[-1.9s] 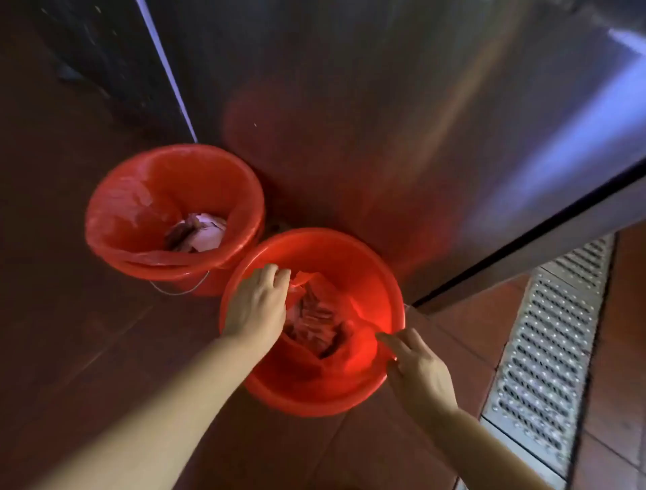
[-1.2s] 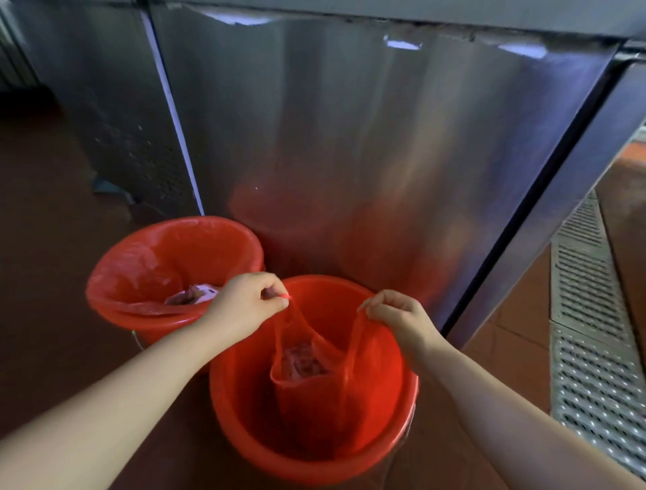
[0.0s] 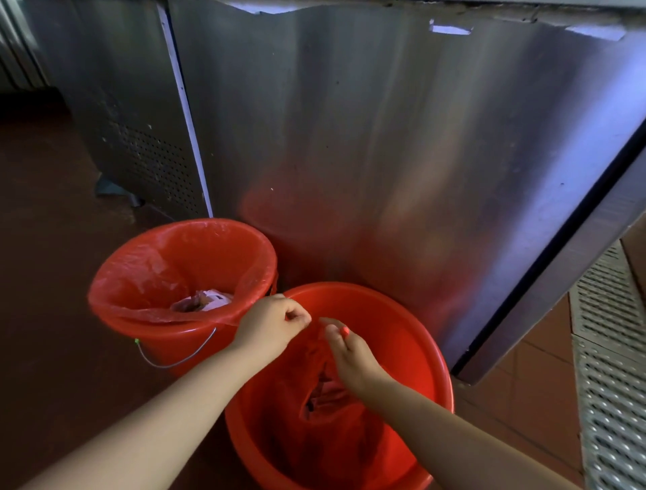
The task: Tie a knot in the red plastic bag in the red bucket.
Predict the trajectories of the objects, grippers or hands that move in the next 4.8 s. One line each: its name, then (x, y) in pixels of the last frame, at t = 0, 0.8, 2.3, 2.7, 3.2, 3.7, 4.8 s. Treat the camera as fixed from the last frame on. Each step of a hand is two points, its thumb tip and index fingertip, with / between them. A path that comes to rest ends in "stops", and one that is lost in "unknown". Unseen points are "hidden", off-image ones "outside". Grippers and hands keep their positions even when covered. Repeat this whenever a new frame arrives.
red plastic bag with scraps: (331, 419) (336, 419) (347, 375) (322, 384) (322, 426) (299, 428) hidden
red plastic bag with white scraps: (184, 278) (184, 278) (184, 278) (184, 278) (184, 278) (184, 274) (42, 440)
red bucket with wire handle: (184, 293) (184, 293) (184, 293) (184, 293) (184, 293) (189, 296) (14, 457)
left hand: (310, 317)/(312, 320) (327, 376)/(321, 365) (286, 239)/(282, 270) (242, 270)/(245, 285) (259, 310)/(256, 337) (193, 327)/(188, 301) outside
right hand: (326, 325)/(317, 318) (342, 361)/(343, 355) (399, 266)/(411, 291) (433, 292)/(441, 311) (419, 328)/(416, 351) (354, 342)/(368, 368) (142, 374)/(153, 378)

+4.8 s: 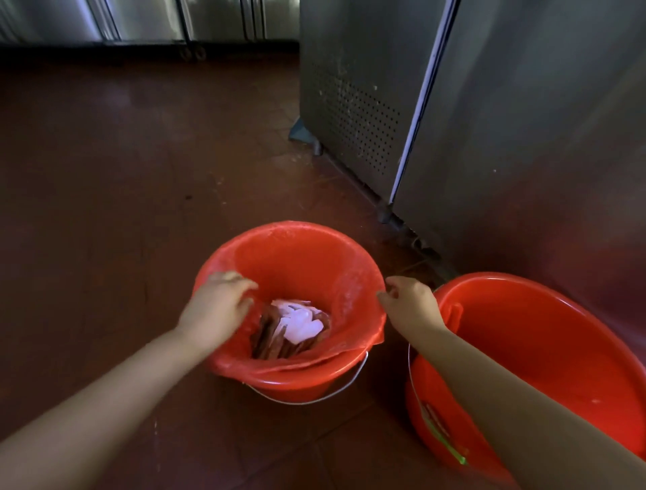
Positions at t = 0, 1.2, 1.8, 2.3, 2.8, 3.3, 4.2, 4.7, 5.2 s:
red plastic bag with white scraps: (291, 308) (283, 297) (286, 299) (309, 294) (297, 293) (282, 305) stops
left hand: (251, 300)/(255, 284) (173, 292)/(177, 260) (224, 233)/(215, 243) (239, 184)/(243, 181) (259, 208)/(268, 207) (302, 208)/(309, 205) (305, 227)/(308, 227) (282, 221)/(282, 216) (292, 271)/(290, 243)
right hand: (379, 294)/(385, 300) (377, 279)/(380, 288) (351, 260)/(369, 246) (385, 260)/(389, 265) (344, 207)/(342, 222) (280, 216)/(297, 204) (315, 223)/(304, 214) (313, 220)/(300, 231) (297, 255)/(298, 245)

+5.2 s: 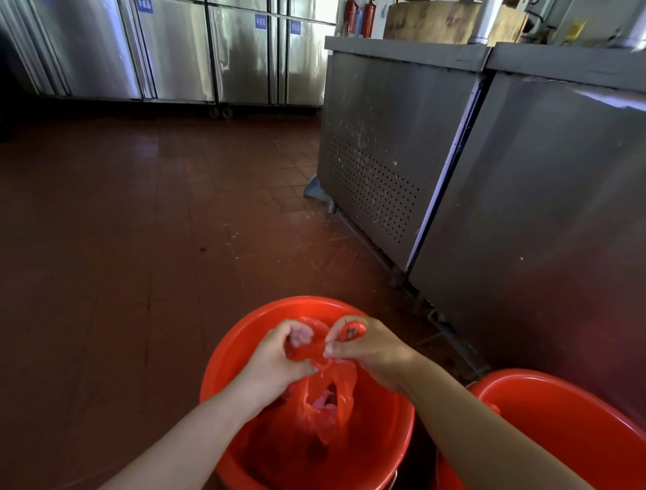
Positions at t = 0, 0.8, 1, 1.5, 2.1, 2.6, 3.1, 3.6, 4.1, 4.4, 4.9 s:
red plastic bag with scraps: (496, 433) (496, 433) (496, 433) (496, 433) (496, 433) (496, 433) (496, 433) (496, 433) outside (591, 485) outside
red plastic bag with white scraps: (311, 414) (312, 419) (306, 419) (313, 424) (307, 411) (311, 435) (319, 441) (343, 445) (351, 429) (387, 423) (430, 299)
left hand: (317, 369)/(317, 337) (319, 334)/(329, 341) (268, 324)/(276, 331) (276, 310)/(287, 326) (193, 314)/(202, 322) (242, 331)/(253, 338) (275, 334)/(276, 345) (425, 397)/(419, 391) (419, 363)/(436, 374) (410, 357)/(415, 351) (379, 211)/(379, 211)
right hand: (325, 354)/(327, 344) (326, 347)/(340, 351) (346, 369)/(367, 376) (367, 318)/(367, 339) (423, 332)/(431, 351) (393, 341)/(397, 367) (402, 366)/(404, 364) (424, 380)/(432, 367) (496, 422)/(497, 409) (514, 427)/(524, 449) outside

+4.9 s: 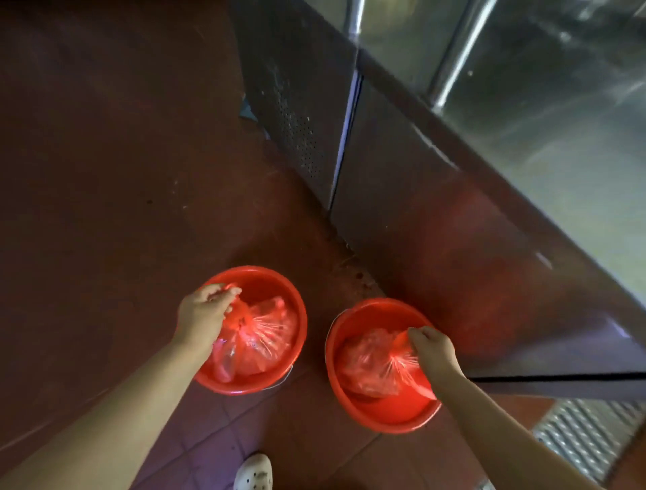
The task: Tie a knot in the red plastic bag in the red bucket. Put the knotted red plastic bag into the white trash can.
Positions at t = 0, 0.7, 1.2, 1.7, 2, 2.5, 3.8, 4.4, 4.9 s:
red plastic bag with scraps: (376, 364) (286, 302) (19, 211) outside outside outside outside outside outside
red plastic bag with white scraps: (254, 338) (101, 352) outside outside outside outside outside outside outside
left hand: (233, 289)/(235, 287) outside unknown
right hand: (409, 333)/(412, 347) (284, 200)/(295, 212) outside outside outside outside outside outside outside

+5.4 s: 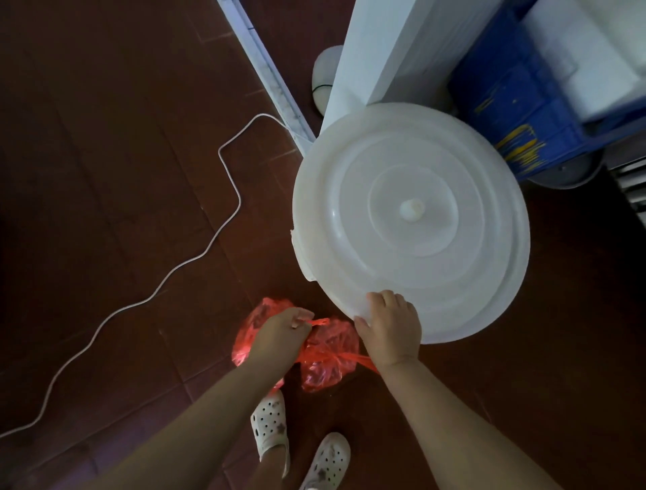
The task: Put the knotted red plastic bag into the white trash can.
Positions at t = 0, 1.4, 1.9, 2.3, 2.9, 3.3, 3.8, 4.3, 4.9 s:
red plastic bag with scraps: (329, 356) (329, 356) (329, 356) (329, 356) (329, 356) (329, 356) (328, 351) (329, 351) (299, 387)
red plastic bag with white scraps: (260, 331) (279, 353) (279, 353) (279, 353) (279, 353) (279, 353) (279, 353) (267, 341) (228, 379)
white round trash can lid: (411, 220) (604, 274) (520, 306) (481, 300) (473, 305) (439, 350) stops
left hand: (307, 322)/(314, 314) outside (543, 330)/(552, 340) (511, 333)/(504, 321) (485, 342)/(472, 326) (406, 376)/(400, 365) (266, 374)/(247, 370) (270, 356)/(270, 357) (190, 450)/(191, 460)
right hand: (359, 321)/(370, 308) outside (551, 332)/(544, 313) (512, 329)/(503, 317) (510, 342)/(502, 337) (452, 377)/(441, 374) (374, 369)/(371, 361) (364, 366)/(368, 371) (293, 446)/(312, 459)

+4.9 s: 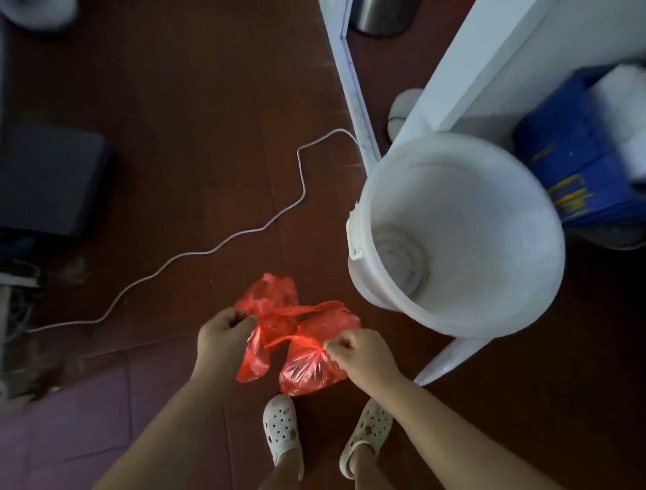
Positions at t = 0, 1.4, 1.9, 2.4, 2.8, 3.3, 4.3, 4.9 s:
red plastic bag with scraps: (318, 352) (444, 267) (424, 280) (424, 280) (424, 280) (424, 280) hidden hidden
red plastic bag with white scraps: (264, 321) (390, 248) (377, 255) (377, 255) (377, 255) (377, 255) hidden hidden
white round trash can lid: (451, 359) (451, 359) (451, 359) (451, 359) (489, 337) (516, 367) (481, 253) (448, 238)
left hand: (254, 318)/(255, 322) (483, 211)/(483, 200) (484, 248)/(496, 244) (498, 375)/(509, 377) (486, 374)/(473, 358) (549, 396)/(551, 395) (431, 204)/(438, 202) (379, 215)/(365, 198)
right hand: (325, 342)/(335, 359) (530, 227)/(520, 224) (534, 263)/(534, 260) (561, 376)/(547, 371) (547, 395)/(543, 391) (591, 439)/(585, 434) (538, 296)/(530, 288) (455, 283)/(466, 260)

